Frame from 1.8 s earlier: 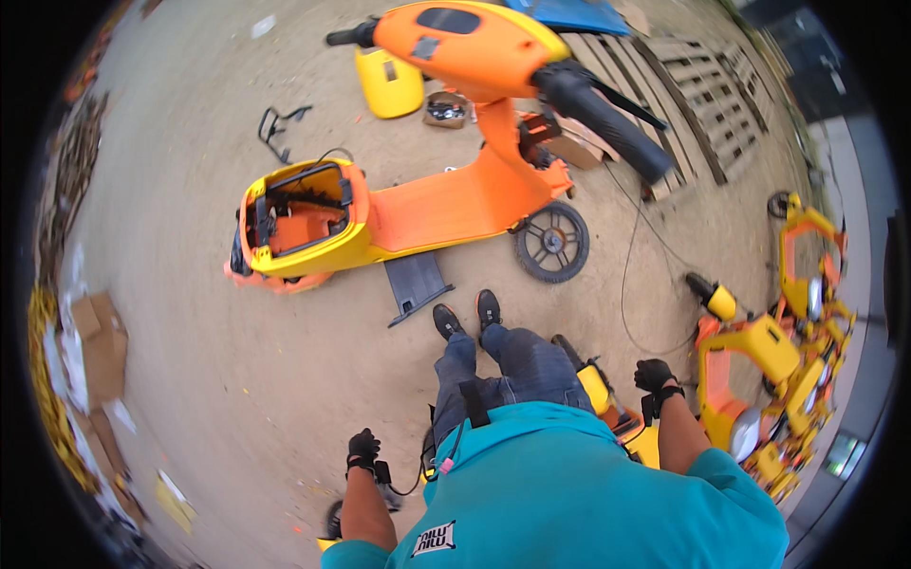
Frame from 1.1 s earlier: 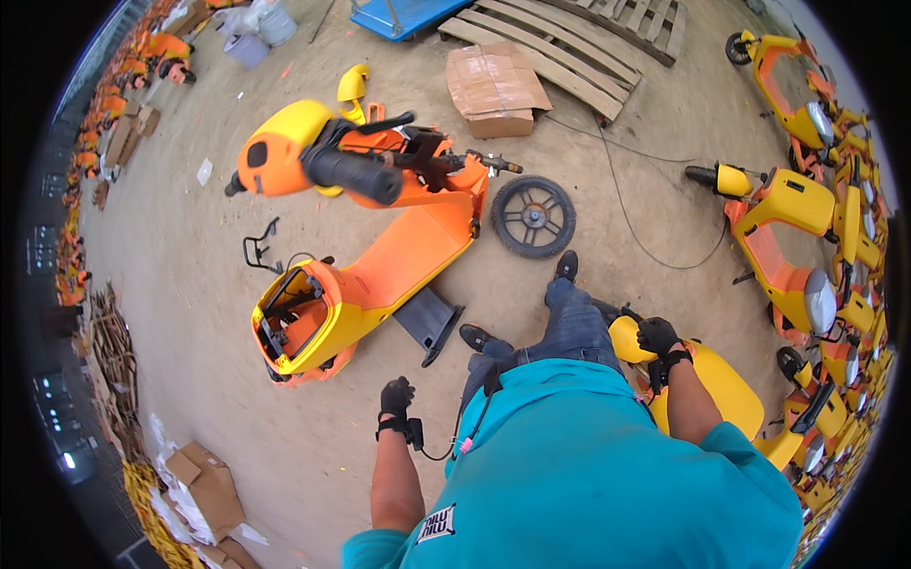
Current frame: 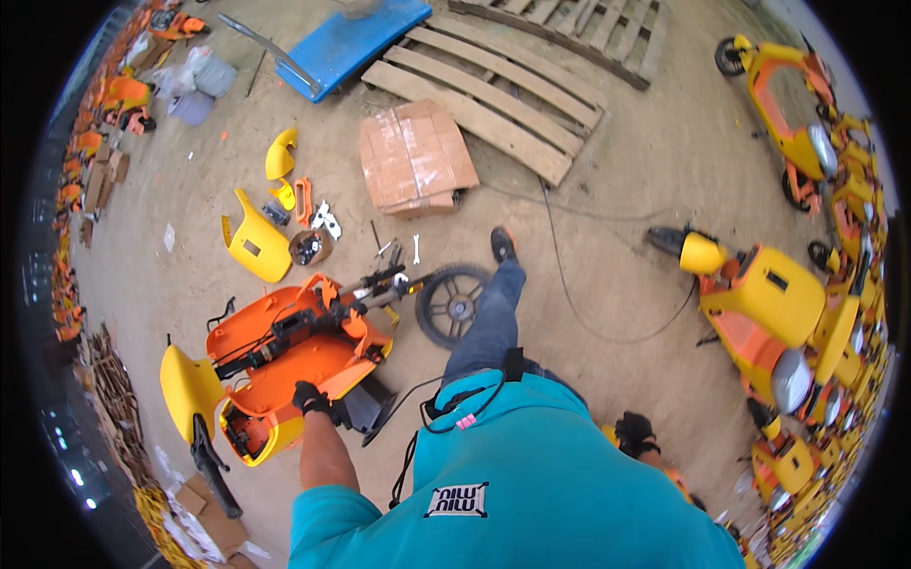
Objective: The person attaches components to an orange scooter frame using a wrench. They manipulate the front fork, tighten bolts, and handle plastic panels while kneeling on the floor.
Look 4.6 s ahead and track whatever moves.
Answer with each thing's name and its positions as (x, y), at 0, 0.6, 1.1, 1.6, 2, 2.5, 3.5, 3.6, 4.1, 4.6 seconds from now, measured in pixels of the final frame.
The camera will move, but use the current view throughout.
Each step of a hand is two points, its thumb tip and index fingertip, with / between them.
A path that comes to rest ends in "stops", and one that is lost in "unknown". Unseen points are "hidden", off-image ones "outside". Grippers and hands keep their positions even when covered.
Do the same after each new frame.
orange and yellow scooter frame: (285, 363) (285, 363) (285, 363) (285, 363) (285, 363) (285, 363) (285, 363) (285, 363) (312, 317) (319, 333)
left hand: (314, 384)/(304, 391) (381, 258)/(379, 249) (510, 359)/(517, 355) (498, 314)/(496, 319) (473, 317)/(480, 310) (515, 271)/(517, 260) (402, 257)/(412, 260) (403, 257)/(415, 268) (385, 267)/(391, 282) (384, 268)/(388, 278)
right hand: (609, 429)/(613, 429) (634, 177)/(633, 180) (534, 76)/(537, 79) (425, 75)/(430, 78) (366, 72)/(365, 71) (257, 172)/(261, 170) (340, 250)/(343, 248) (343, 251)/(347, 249) (319, 290)/(323, 286) (318, 298)/(317, 300)

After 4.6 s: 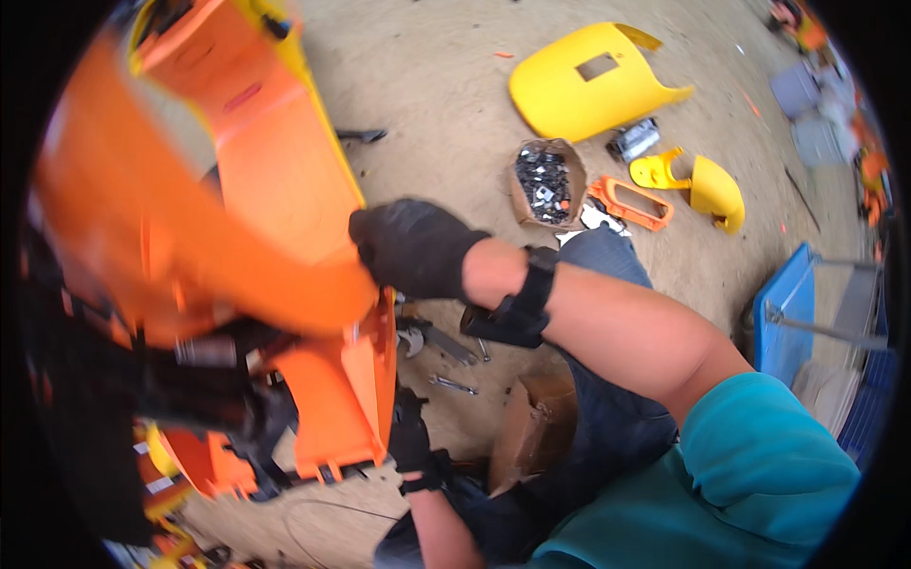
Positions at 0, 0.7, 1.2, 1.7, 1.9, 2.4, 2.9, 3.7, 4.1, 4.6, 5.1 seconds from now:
orange and yellow scooter frame: (263, 242) (237, 290) (203, 268) (167, 216) (171, 211) (169, 237) (165, 216) (223, 225) (223, 254) (217, 245) (184, 248)
left hand: (412, 396)/(393, 388) (405, 382)/(385, 370) (396, 370)/(364, 358) (393, 376)/(362, 360) (398, 374)/(369, 360) (397, 380)/(360, 363) (393, 380)/(364, 365) (387, 381)/(369, 371) (370, 381)/(354, 374) (373, 381)/(363, 376) (401, 381)/(369, 371)
right hand: (367, 257)/(367, 244) (395, 260)/(388, 230) (384, 252)/(377, 235) (379, 259)/(376, 250) (386, 260)/(384, 252) (383, 261)/(378, 254) (376, 266)/(372, 257) (358, 266)/(356, 262) (344, 282)/(337, 274) (339, 274)/(338, 262) (400, 251)/(402, 244)

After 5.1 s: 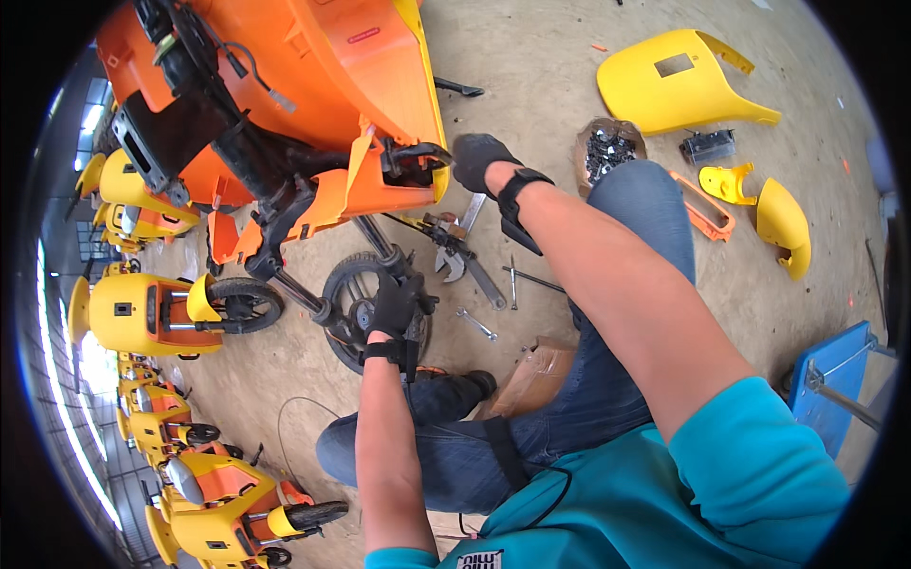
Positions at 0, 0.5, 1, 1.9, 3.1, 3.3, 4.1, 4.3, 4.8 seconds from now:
orange and yellow scooter frame: (292, 107) (296, 134) (305, 131) (297, 128) (314, 143) (291, 143) (331, 121) (337, 109) (325, 118)
left hand: (422, 276)/(401, 262) (413, 283)/(398, 263) (389, 276)/(391, 256) (401, 251)/(394, 235) (388, 265)/(383, 253) (397, 250)/(392, 240) (413, 217)/(408, 215) (417, 212)/(415, 211) (401, 216)/(406, 208)
right hand: (457, 165)/(462, 163) (434, 241)/(425, 222) (418, 274)/(417, 268) (419, 208)/(426, 189) (415, 218)/(419, 200) (423, 207)/(426, 189) (425, 172)/(427, 154) (455, 165)/(452, 149) (446, 160)/(456, 155)

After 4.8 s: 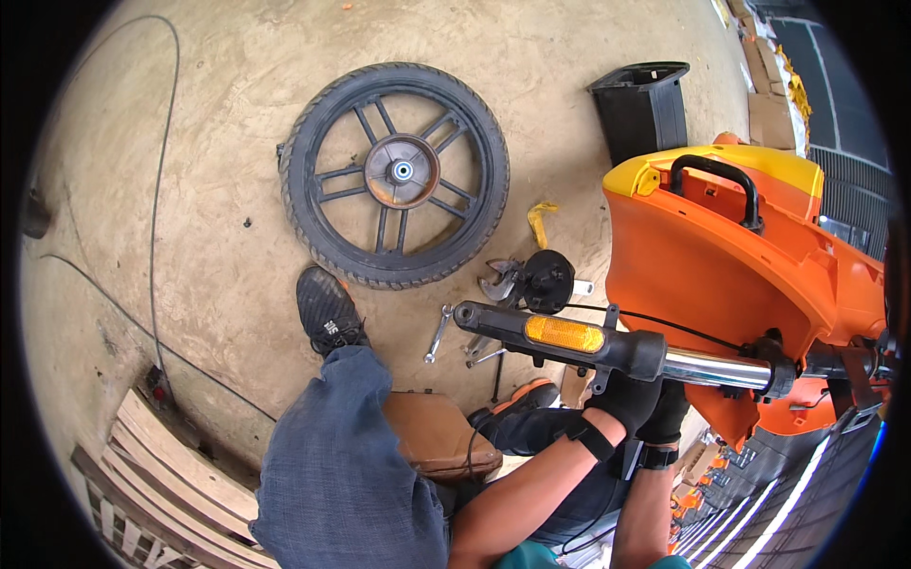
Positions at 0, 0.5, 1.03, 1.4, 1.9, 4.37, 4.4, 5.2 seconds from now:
orange and yellow scooter frame: (754, 284) (758, 283) (785, 298) (755, 288) (753, 283) (785, 387) (787, 385) (800, 382)
left hand: (662, 359)/(660, 351) (679, 386)/(675, 369) (675, 173)/(675, 156) (609, 200)/(619, 153) (605, 194)/(639, 162) (727, 419)/(755, 403) (727, 418)/(754, 402) (732, 427)/(750, 414)
right hand: (678, 370)/(664, 350) (684, 378)/(668, 356) (655, 353)/(667, 338) (663, 380)/(653, 367) (666, 396)/(652, 369) (686, 367)/(685, 350) (686, 367)/(685, 350) (681, 364)/(679, 346)

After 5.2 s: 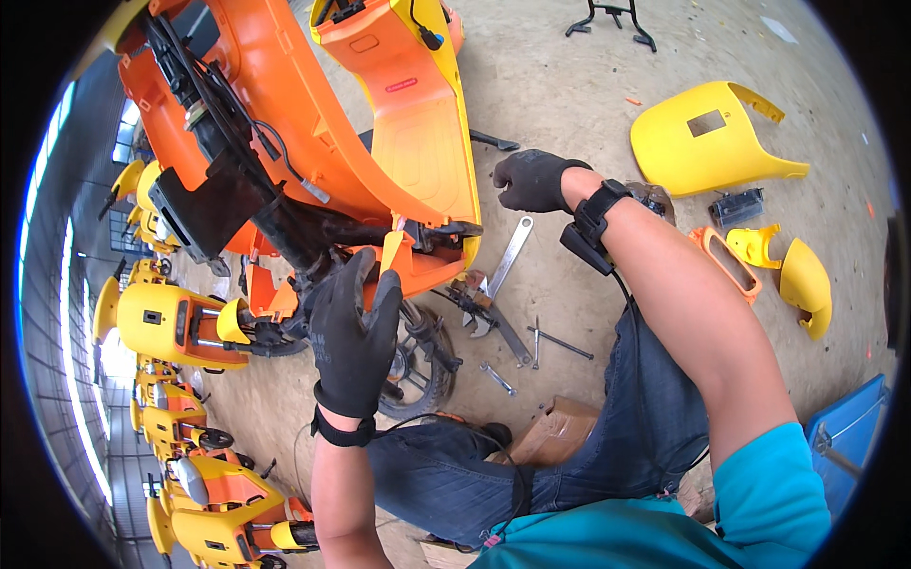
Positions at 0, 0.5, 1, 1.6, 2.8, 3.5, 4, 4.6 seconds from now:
orange and yellow scooter frame: (320, 164) (310, 169) (306, 176) (305, 187) (309, 196) (321, 196) stops
left hand: (388, 283)/(370, 257) (401, 285)/(378, 254) (399, 289)/(386, 264) (395, 281)/(380, 264) (369, 318)/(359, 288) (380, 307)/(355, 278) (381, 294)/(356, 270) (398, 297)/(363, 283)
right hand: (508, 197)/(505, 185) (507, 201)/(506, 187) (488, 229)/(492, 206) (493, 236)/(497, 212) (492, 232)/(495, 209) (484, 231)/(483, 212) (462, 234)/(473, 219) (466, 232)/(476, 218)

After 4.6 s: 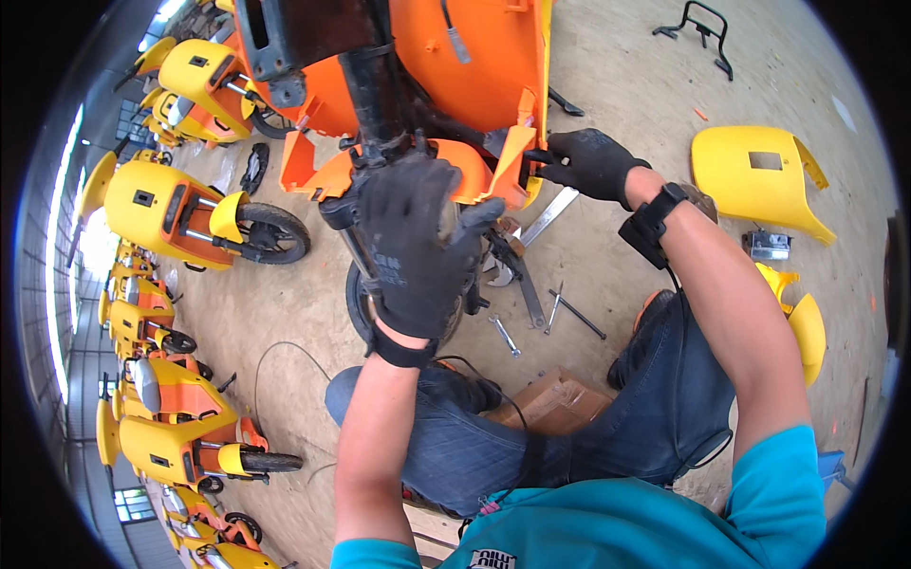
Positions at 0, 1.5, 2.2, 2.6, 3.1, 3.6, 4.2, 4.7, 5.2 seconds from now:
orange and yellow scooter frame: (420, 71) (446, 96) (432, 94) (427, 90) (433, 57) (448, 75) (462, 88) (475, 102) (478, 115)
left hand: (487, 206)/(457, 176) (345, 209)/(323, 161) (343, 208)/(321, 160) (348, 203)/(324, 163) (310, 185)/(354, 187) (330, 227)/(346, 209) (334, 227)/(348, 206) (416, 289)/(395, 270) (414, 304)/(392, 277)
right hand: (547, 170)/(556, 161) (555, 168)/(561, 154) (547, 172)/(556, 157) (549, 172)/(556, 156) (553, 171)/(554, 156) (562, 167)/(565, 154) (565, 161)/(577, 152) (497, 251)/(509, 220) (473, 278)/(475, 247)

